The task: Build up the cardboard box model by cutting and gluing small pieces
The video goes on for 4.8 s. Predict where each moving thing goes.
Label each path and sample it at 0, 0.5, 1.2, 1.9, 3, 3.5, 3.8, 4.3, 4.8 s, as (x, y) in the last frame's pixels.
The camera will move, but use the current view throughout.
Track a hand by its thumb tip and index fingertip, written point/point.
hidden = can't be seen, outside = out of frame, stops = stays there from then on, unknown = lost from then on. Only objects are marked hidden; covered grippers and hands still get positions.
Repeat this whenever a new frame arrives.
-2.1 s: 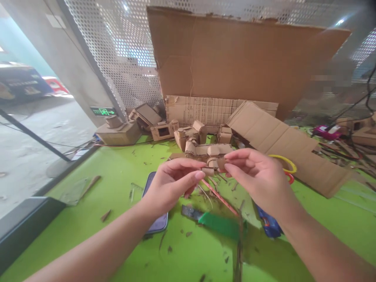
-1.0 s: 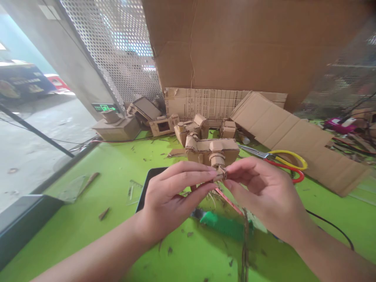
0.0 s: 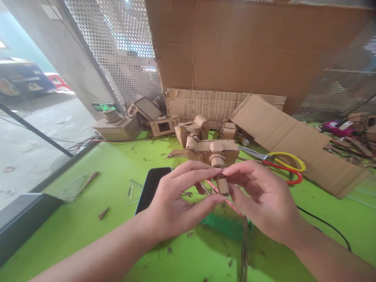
small cardboard roll: (222, 186) (222, 186) (223, 184) (223, 186) (204, 165) (207, 167) (211, 165) (201, 158) (201, 156)
red and yellow scissors: (272, 160) (272, 160) (272, 160) (272, 160) (267, 159) (268, 161) (282, 157) (274, 174) (240, 192)
left hand: (223, 199)/(227, 175) (224, 207)/(230, 175) (220, 200)/(227, 174) (222, 202)/(227, 181) (200, 167)/(207, 167) (201, 169)/(207, 170) (211, 176)/(210, 165) (205, 166)/(202, 155) (204, 165)/(200, 154)
right hand: (227, 189)/(224, 176) (224, 201)/(226, 178) (226, 196)/(227, 176) (226, 200)/(227, 181) (271, 160)/(268, 159) (276, 168)/(271, 157) (287, 167)/(289, 153) (257, 182)/(240, 158) (231, 204)/(218, 169)

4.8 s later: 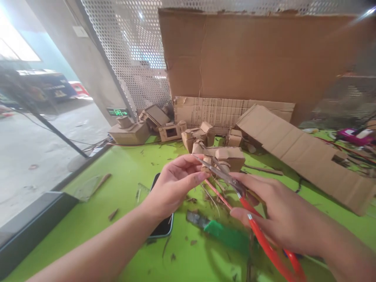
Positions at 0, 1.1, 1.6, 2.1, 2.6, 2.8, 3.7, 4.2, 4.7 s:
left hand: (210, 174)/(206, 161) (201, 164)/(205, 164) (204, 173)/(205, 159) (202, 166)/(204, 160) (206, 168)/(204, 169) (204, 165)/(204, 167) (209, 173)/(203, 161) (210, 173)/(203, 163) (205, 172)/(205, 164)
right hand: (236, 213)/(224, 177) (233, 204)/(225, 187) (232, 203)/(227, 188) (232, 202)/(227, 189) (232, 208)/(231, 203) (231, 207)/(232, 203) (230, 206)/(227, 195) (236, 205)/(228, 193) (242, 199)/(236, 197)

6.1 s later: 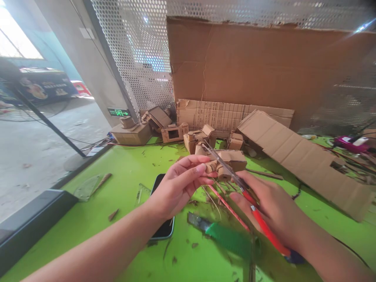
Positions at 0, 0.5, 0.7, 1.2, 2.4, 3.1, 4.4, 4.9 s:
left hand: (207, 166)/(210, 161) (213, 171)/(207, 162) (212, 171)/(200, 160) (211, 168)/(201, 157) (208, 167)/(201, 156) (212, 171)/(208, 161) stops
right hand: (233, 196)/(231, 185) (232, 200)/(235, 195) (233, 199)/(237, 196) (233, 198)/(236, 190) (232, 197)/(234, 183) (233, 193)/(240, 192) (231, 197)/(235, 193) (232, 193)/(242, 199)

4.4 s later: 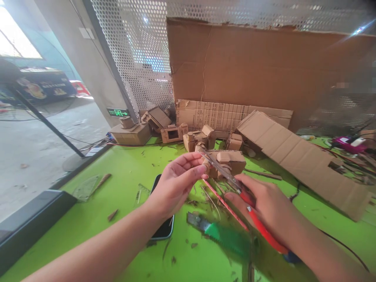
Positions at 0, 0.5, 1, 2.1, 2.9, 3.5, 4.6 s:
left hand: (208, 167)/(205, 158) (208, 167)/(205, 161) (205, 165)/(201, 155) (208, 169)/(203, 160) (209, 171)/(201, 163) (207, 167)/(199, 155) (208, 169)/(199, 151)
right hand: (229, 196)/(234, 193) (230, 193)/(240, 199) (228, 197)/(232, 186) (231, 193)/(245, 200) (229, 198)/(236, 194) (232, 197)/(236, 185) (237, 193)/(236, 177)

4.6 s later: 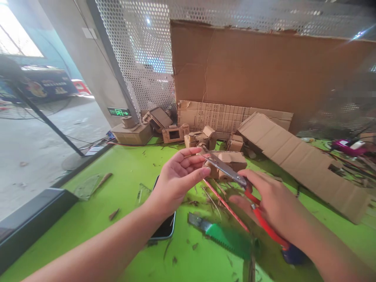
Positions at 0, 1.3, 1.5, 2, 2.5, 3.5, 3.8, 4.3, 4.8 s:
left hand: (210, 170)/(201, 152) (210, 169)/(199, 147) (210, 169)/(199, 148) (212, 171)/(201, 152) (211, 168)/(208, 151) (204, 165)/(208, 158) (206, 167)/(210, 161) (213, 172)/(211, 163) (211, 173)/(210, 163)
right hand: (238, 194)/(237, 178) (236, 192)/(237, 177) (237, 191)/(236, 179) (238, 191)/(240, 185) (238, 188)/(242, 185) (235, 192)/(237, 182) (234, 194)/(235, 185) (234, 195)/(235, 189) (234, 194)/(241, 194)

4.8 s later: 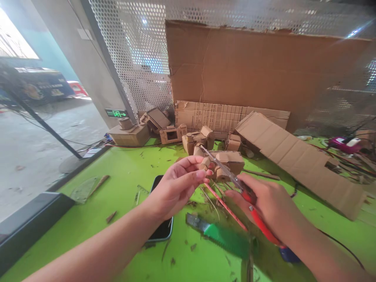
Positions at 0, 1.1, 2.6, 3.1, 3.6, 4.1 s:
small cardboard roll: (206, 164) (204, 163) (227, 202) (223, 171) (215, 174) (213, 172)
red and yellow scissors: (246, 196) (247, 193) (308, 194) stops
blue hot glue gun: (289, 255) (289, 255) (296, 244) (316, 194) (279, 173) (273, 180)
left hand: (208, 173)/(207, 163) (205, 170)/(205, 161) (234, 216)/(230, 199) (229, 179)/(224, 166) (222, 179)/(218, 172) (218, 177)/(215, 168)
right hand: (232, 194)/(239, 194) (234, 191)/(239, 190) (297, 238)/(282, 210) (293, 198)/(289, 193) (270, 171)/(256, 182) (266, 180)/(260, 195)

